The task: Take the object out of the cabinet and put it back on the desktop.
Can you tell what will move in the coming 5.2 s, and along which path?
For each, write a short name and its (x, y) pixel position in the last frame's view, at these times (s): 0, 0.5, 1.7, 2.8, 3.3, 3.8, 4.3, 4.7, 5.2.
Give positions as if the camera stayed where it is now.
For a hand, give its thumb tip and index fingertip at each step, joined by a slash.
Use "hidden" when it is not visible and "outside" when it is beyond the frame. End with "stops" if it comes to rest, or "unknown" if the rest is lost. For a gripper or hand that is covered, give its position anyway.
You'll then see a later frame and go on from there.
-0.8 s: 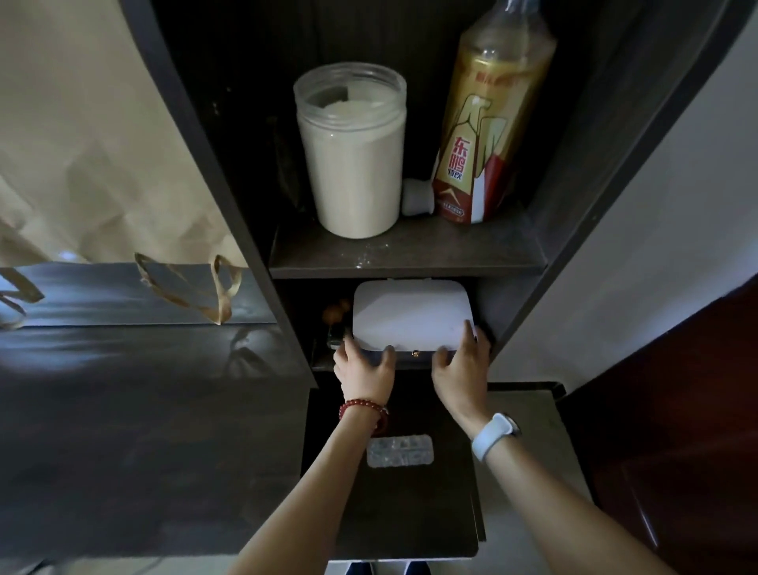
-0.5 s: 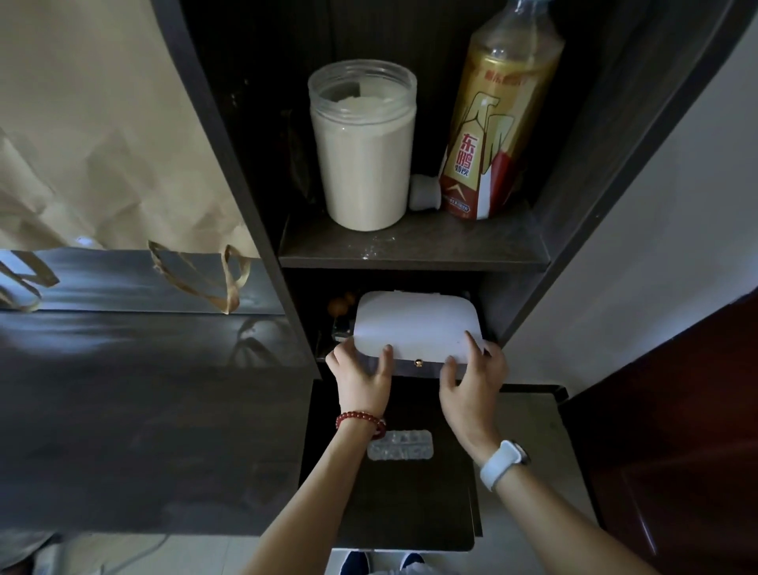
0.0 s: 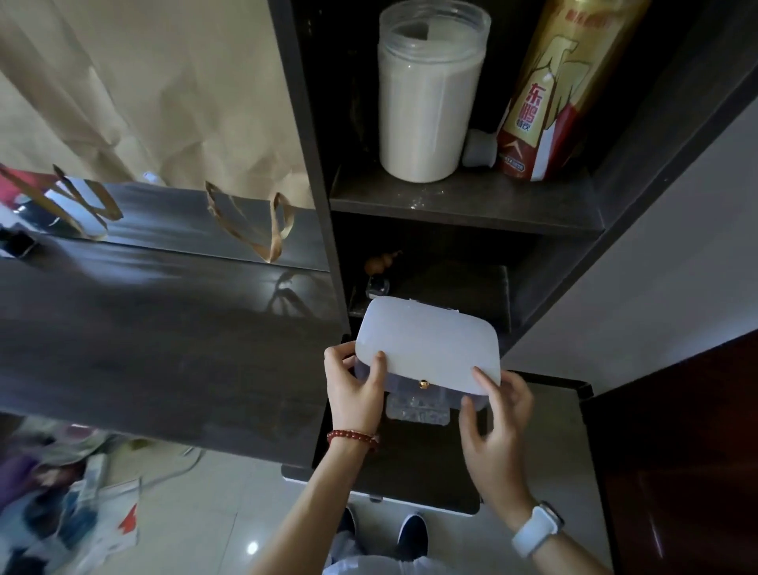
white lidded box with gold clasp: (428, 347) (215, 338) (127, 299) (103, 340) stops
small square glass bottle with black cap: (378, 288) (378, 288) (378, 288) (378, 288) (378, 288) (421, 295) (461, 330) (384, 366) (294, 315)
small brown gourd ornament: (379, 263) (379, 263) (379, 263) (379, 263) (379, 263) (379, 263) (351, 303) (327, 337) (258, 292)
left hand: (379, 349)/(362, 345) (149, 352)/(134, 351) (67, 309)/(66, 289) (153, 315)/(151, 290) (362, 323)/(369, 298) (389, 305)/(401, 281) (404, 301)/(414, 273) (322, 356)/(327, 328) (267, 301)/(266, 287)
right hand: (460, 401)/(473, 368) (244, 383)/(238, 350) (126, 316)/(153, 290) (214, 351)/(227, 331) (393, 307)/(404, 284) (412, 300)/(427, 284) (448, 335)/(464, 319) (372, 375)/(383, 355) (285, 318)/(296, 305)

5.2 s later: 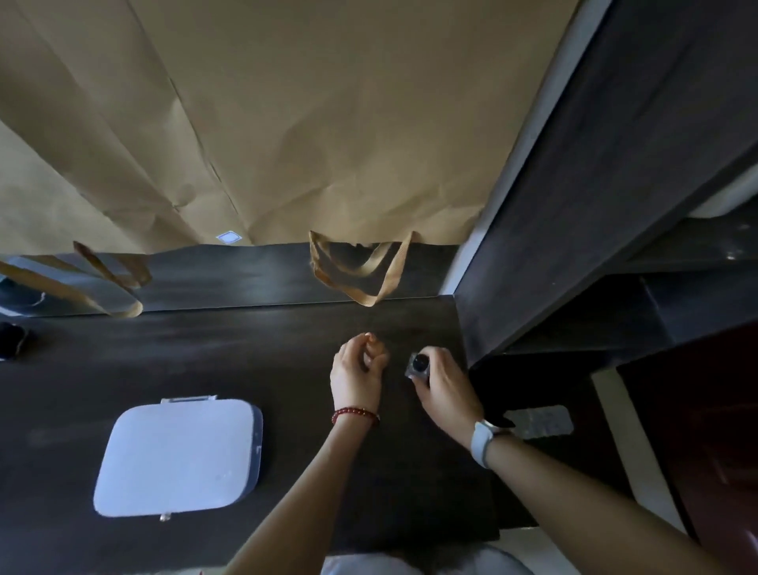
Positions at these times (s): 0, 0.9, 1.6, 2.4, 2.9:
small square glass bottle with black cap: (418, 366) (431, 322) (435, 309) (442, 307) (437, 303)
small brown gourd ornament: (370, 350) (400, 324) (403, 315) (405, 313) (411, 309)
left hand: (383, 358)/(374, 339) (405, 329)/(395, 318) (407, 325)/(396, 310) (409, 322)/(399, 310) (415, 319)/(405, 306)
right hand: (413, 374)/(418, 354) (424, 371)/(429, 330) (424, 359)/(434, 318) (442, 340)/(439, 296) (442, 337)/(439, 298)

